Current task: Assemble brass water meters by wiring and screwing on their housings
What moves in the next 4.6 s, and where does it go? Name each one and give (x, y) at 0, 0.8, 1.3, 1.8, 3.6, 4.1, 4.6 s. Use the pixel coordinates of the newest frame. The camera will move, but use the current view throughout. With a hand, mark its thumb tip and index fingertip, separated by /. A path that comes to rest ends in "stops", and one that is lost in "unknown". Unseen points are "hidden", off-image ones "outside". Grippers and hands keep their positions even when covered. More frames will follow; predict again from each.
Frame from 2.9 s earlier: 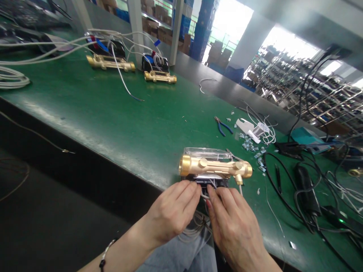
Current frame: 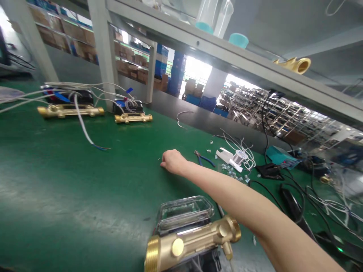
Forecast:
brass water meter with black housing: hidden hidden (193, 253) (193, 252) hidden hidden (188, 247)
black electric screwdriver: (293, 209) (293, 209) (293, 209) (293, 209) (293, 212) (321, 204) outside
small screw: (162, 159) (203, 199) hidden hidden hidden hidden hidden
right hand: (158, 167)/(161, 162) (206, 191)/(203, 191) outside outside (283, 197)/(289, 195) (324, 196)/(328, 196) outside

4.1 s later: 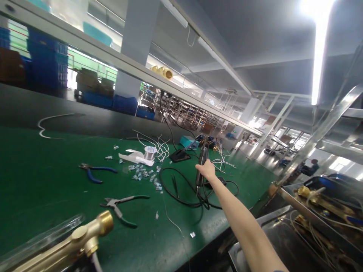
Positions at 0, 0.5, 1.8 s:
black electric screwdriver: (201, 166) (205, 172) (68, 245)
right hand: (201, 161)/(204, 160) (203, 158)/(205, 155) outside/(28, 223)

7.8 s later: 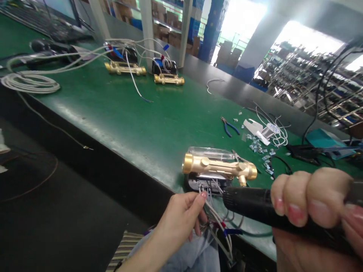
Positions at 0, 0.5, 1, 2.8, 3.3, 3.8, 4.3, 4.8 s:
brass water meter with black housing: (213, 174) (214, 175) (214, 175) (209, 172) (213, 174) (208, 174) (242, 181) (240, 186)
clear plastic cover with circuit board: (212, 153) (212, 153) (212, 153) (212, 153) (212, 153) (212, 153) (199, 163) (214, 145)
black electric screwdriver: hidden (253, 187) (242, 186) hidden (333, 201) stops
left hand: (206, 194)/(204, 217) (209, 190)/(210, 214) (209, 191)/(210, 215) (192, 203)/(201, 187) (189, 210)/(201, 189) (183, 210)/(186, 192) (214, 189)/(224, 204) (226, 182)/(213, 180)

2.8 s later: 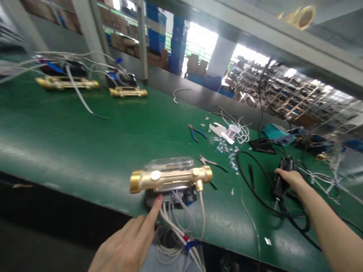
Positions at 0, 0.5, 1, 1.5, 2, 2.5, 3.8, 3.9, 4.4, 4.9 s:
brass water meter with black housing: (171, 187) (172, 189) (166, 189) (196, 189) (195, 196) (192, 200) (194, 218) (194, 219) (191, 212) (189, 215)
clear plastic cover with circuit board: (169, 163) (169, 163) (169, 163) (156, 180) (169, 158) (170, 162) (181, 170) (181, 170) (181, 170) (173, 162)
left hand: (152, 227)/(162, 206) (146, 239)/(155, 210) (136, 241)/(143, 218) (161, 207)/(181, 219) (175, 196)/(167, 197) (187, 218)/(169, 192) (173, 188)/(170, 179) (171, 189)/(168, 179) (166, 182)/(163, 171) (163, 189)/(162, 176)

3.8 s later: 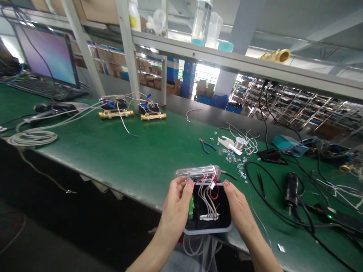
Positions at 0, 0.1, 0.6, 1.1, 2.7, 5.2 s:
brass water meter with black housing: (208, 207) (207, 207) (205, 201) (204, 201) (200, 200) (197, 199)
clear plastic cover with circuit board: (197, 173) (197, 173) (197, 173) (190, 165) hidden hidden
left hand: (191, 180)/(188, 177) (190, 181)/(187, 177) (186, 176)/(183, 171) (184, 181)/(183, 175) (189, 184)/(202, 177) (197, 209)/(205, 194)
right hand: (225, 182)/(215, 187) (224, 181)/(217, 190) (207, 170)/(210, 157) (196, 164)/(196, 164) unknown

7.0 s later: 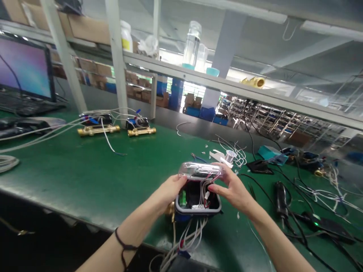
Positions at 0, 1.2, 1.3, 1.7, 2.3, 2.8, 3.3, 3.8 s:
clear plastic cover with circuit board: (201, 171) (201, 170) (201, 170) (201, 170) (201, 170) (201, 170) (202, 177) (202, 179)
left hand: (195, 175)/(197, 179) (190, 193)/(188, 190) (207, 211)/(209, 205) (217, 224)/(213, 210) (215, 220)/(215, 210) (196, 196)/(186, 159) (188, 216)/(196, 173) (190, 214)/(196, 177)

